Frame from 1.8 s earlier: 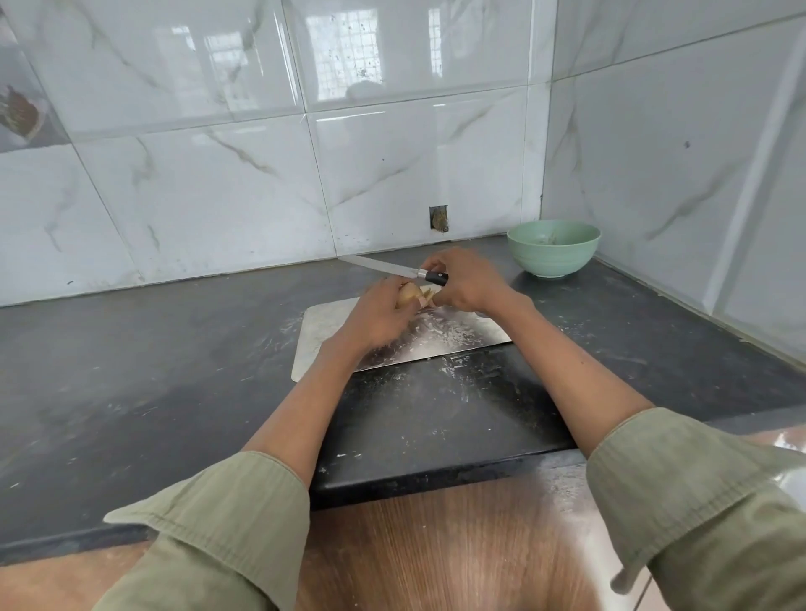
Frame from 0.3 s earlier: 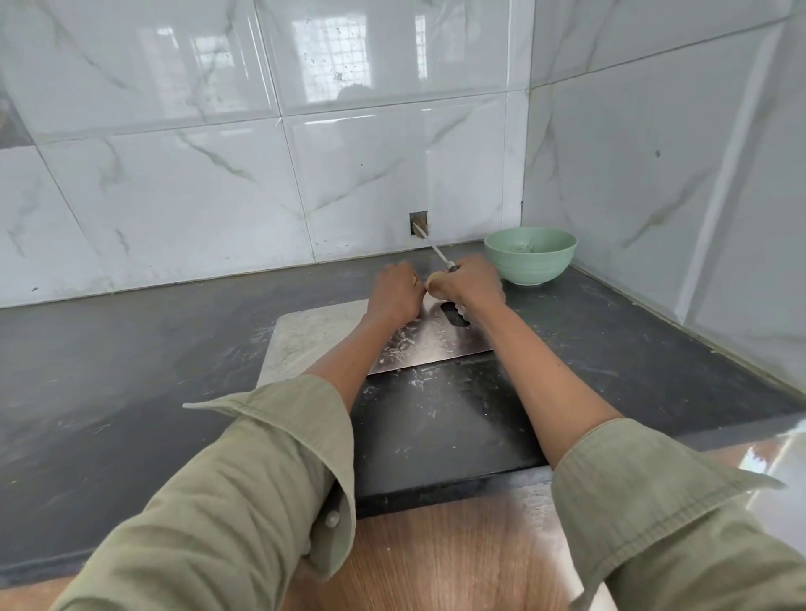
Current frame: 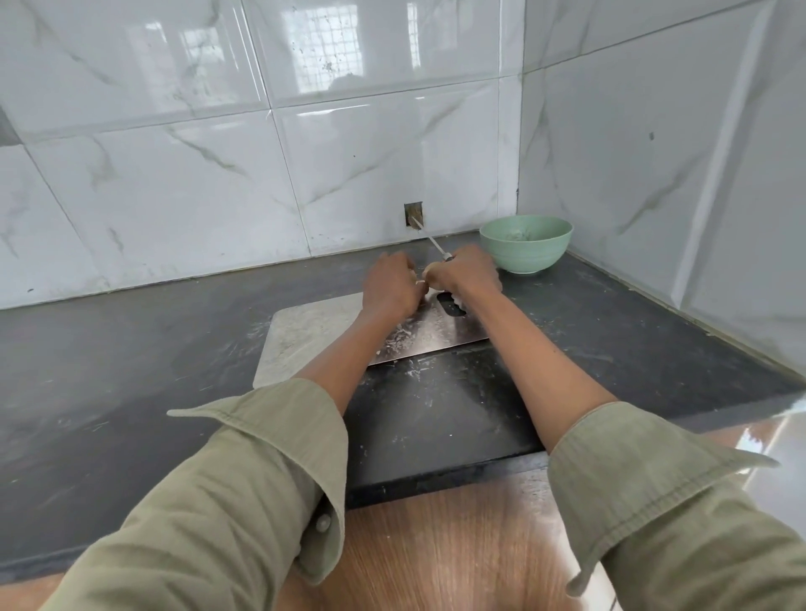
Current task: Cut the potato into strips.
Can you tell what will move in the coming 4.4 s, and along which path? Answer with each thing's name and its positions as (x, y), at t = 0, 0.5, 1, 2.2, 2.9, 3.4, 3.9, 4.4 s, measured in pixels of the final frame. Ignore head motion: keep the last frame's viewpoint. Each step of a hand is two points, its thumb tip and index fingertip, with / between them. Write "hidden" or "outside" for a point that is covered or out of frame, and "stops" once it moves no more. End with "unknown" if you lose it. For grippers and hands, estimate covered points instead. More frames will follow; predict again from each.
black-handled knife: (441, 249) (432, 252) (434, 250) (358, 297) (355, 305) (353, 301) (349, 302) (353, 310)
potato half: (419, 281) (404, 282) (405, 281) (338, 306) stops
potato half: (431, 275) (424, 275) (424, 269) (385, 286) stops
left hand: (425, 282)/(413, 269) (411, 302)/(411, 271) (422, 298)/(406, 269) (349, 309)/(341, 295) (344, 312)/(334, 299) stops
right hand: (430, 279)/(438, 275) (424, 278)/(433, 276) (423, 269)/(433, 274) (367, 309)/(373, 299) (362, 322)/(358, 302) (360, 318)/(357, 293) (357, 315)/(357, 305) (361, 325)/(362, 314)

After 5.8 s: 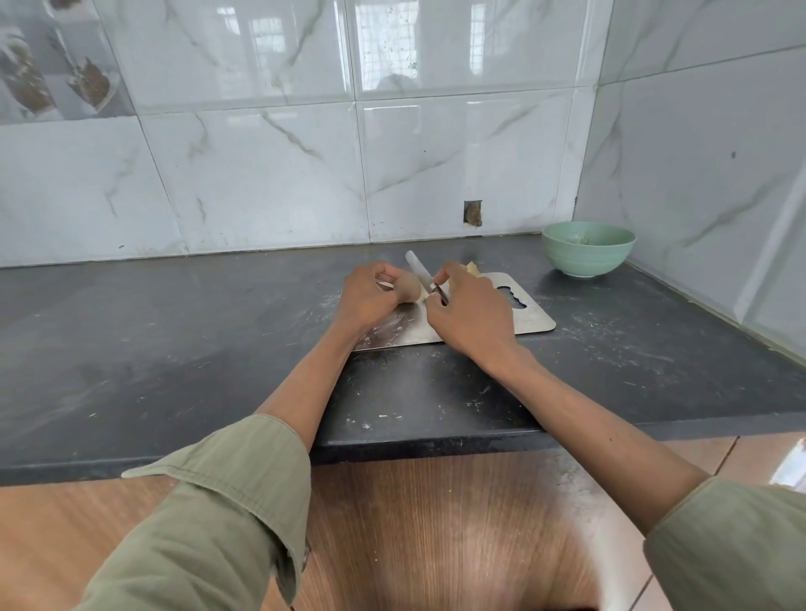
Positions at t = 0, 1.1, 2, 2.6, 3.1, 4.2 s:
black-handled knife: (428, 280) (425, 278) (422, 287) (423, 302) (424, 302) (427, 273)
right hand: (438, 293)/(439, 283) (434, 293)/(435, 283) (429, 302)/(431, 294) (429, 312)/(430, 303) (429, 312)/(431, 302) (433, 285)/(434, 275)

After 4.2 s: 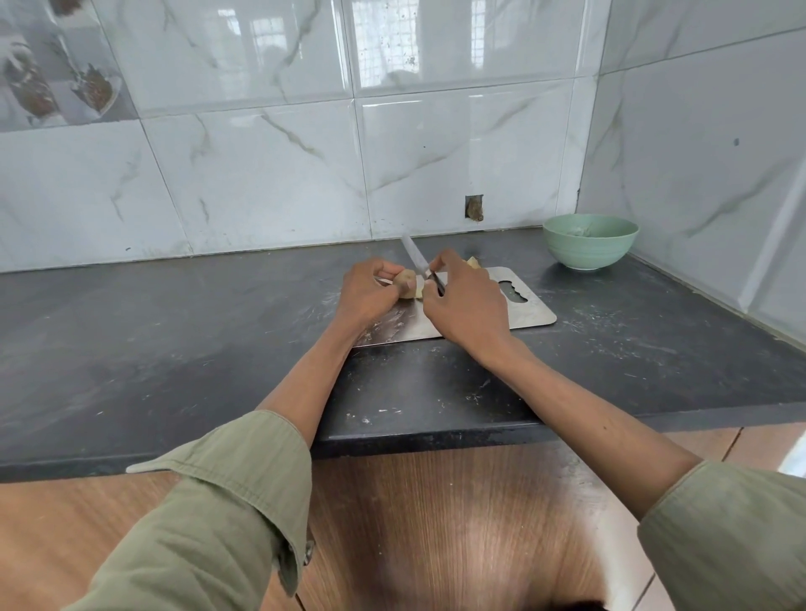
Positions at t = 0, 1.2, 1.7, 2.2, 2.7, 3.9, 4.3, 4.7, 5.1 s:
black-handled knife: (426, 268) (418, 275) (417, 278) (416, 284) (420, 296) (419, 293) (417, 273) stops
right hand: (431, 280)/(433, 270) (424, 291)/(426, 282) (421, 288)/(424, 281) (423, 298)/(425, 288) (426, 306)/(427, 294) (425, 301)/(427, 294) (422, 282)/(426, 275) stops

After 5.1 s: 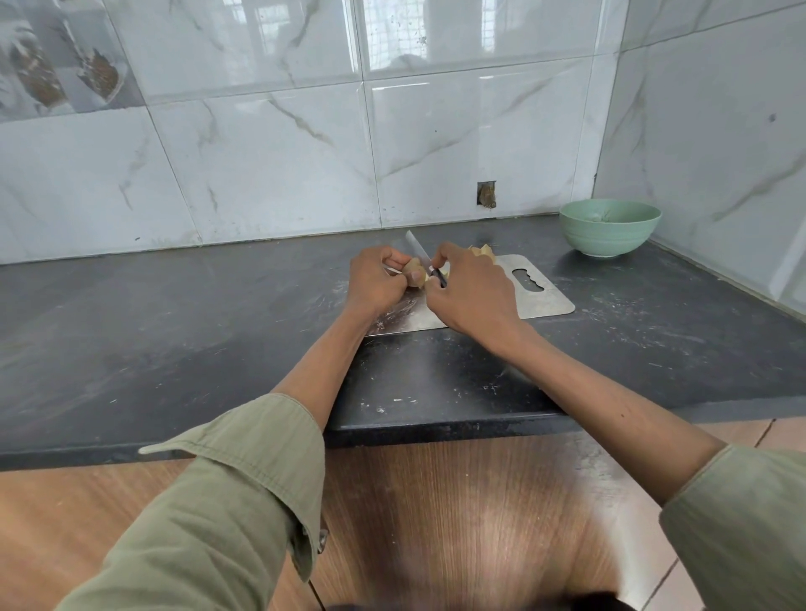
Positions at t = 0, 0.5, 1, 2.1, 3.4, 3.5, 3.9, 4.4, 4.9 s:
black-handled knife: (427, 262) (424, 264) (426, 266) (425, 279) (427, 288) (430, 287) (428, 283) (424, 269) (411, 265)
potato half: (414, 273) (414, 273) (414, 272) (414, 271) (412, 272) (414, 271) (409, 269) (405, 267) (398, 270)
left hand: (416, 276)/(410, 269) (417, 277)/(418, 270) (415, 270)/(418, 264) (414, 275)/(413, 269) (413, 270)/(411, 270) (417, 268)/(413, 270) (410, 270)/(406, 264) (407, 271)/(406, 262) (399, 273)/(403, 267)
right hand: (432, 270)/(436, 264) (432, 280)/(434, 271) (434, 281)/(436, 271) (434, 291)/(435, 280) (432, 300)/(430, 290) (433, 297)/(431, 286) (431, 285)/(435, 281) (437, 283)/(441, 277) (416, 272)/(423, 264)

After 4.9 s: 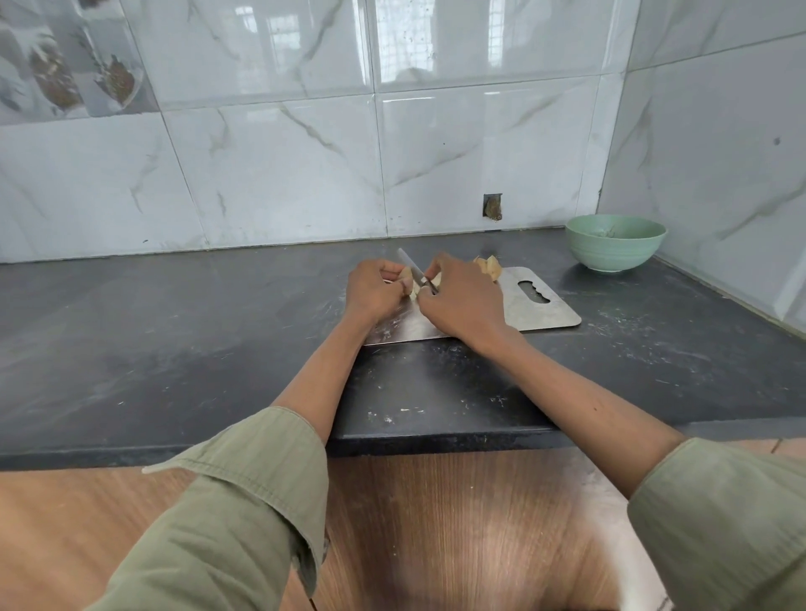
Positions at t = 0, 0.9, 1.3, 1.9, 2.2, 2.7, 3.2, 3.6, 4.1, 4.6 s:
right hand: (424, 282)/(431, 275) (422, 280)/(426, 274) (416, 280)/(422, 277) (423, 286)/(425, 281) (417, 285)/(423, 283) (423, 295)/(421, 289) (423, 301)/(423, 293) (425, 300)/(425, 292) (427, 291)/(430, 287) (425, 291)/(430, 292)

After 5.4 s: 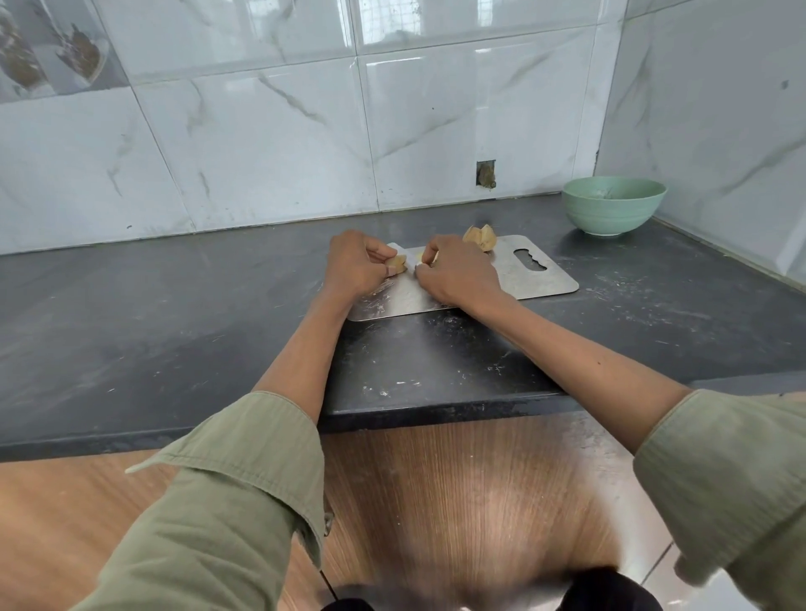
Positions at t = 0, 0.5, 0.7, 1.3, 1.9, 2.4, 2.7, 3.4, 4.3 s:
black-handled knife: (407, 258) (405, 258) (404, 260) (402, 275) (401, 272) stops
right hand: (424, 268)/(426, 265) (419, 266)/(425, 267) (415, 271)/(422, 271) (410, 275)/(421, 265) (404, 279)/(414, 272) stops

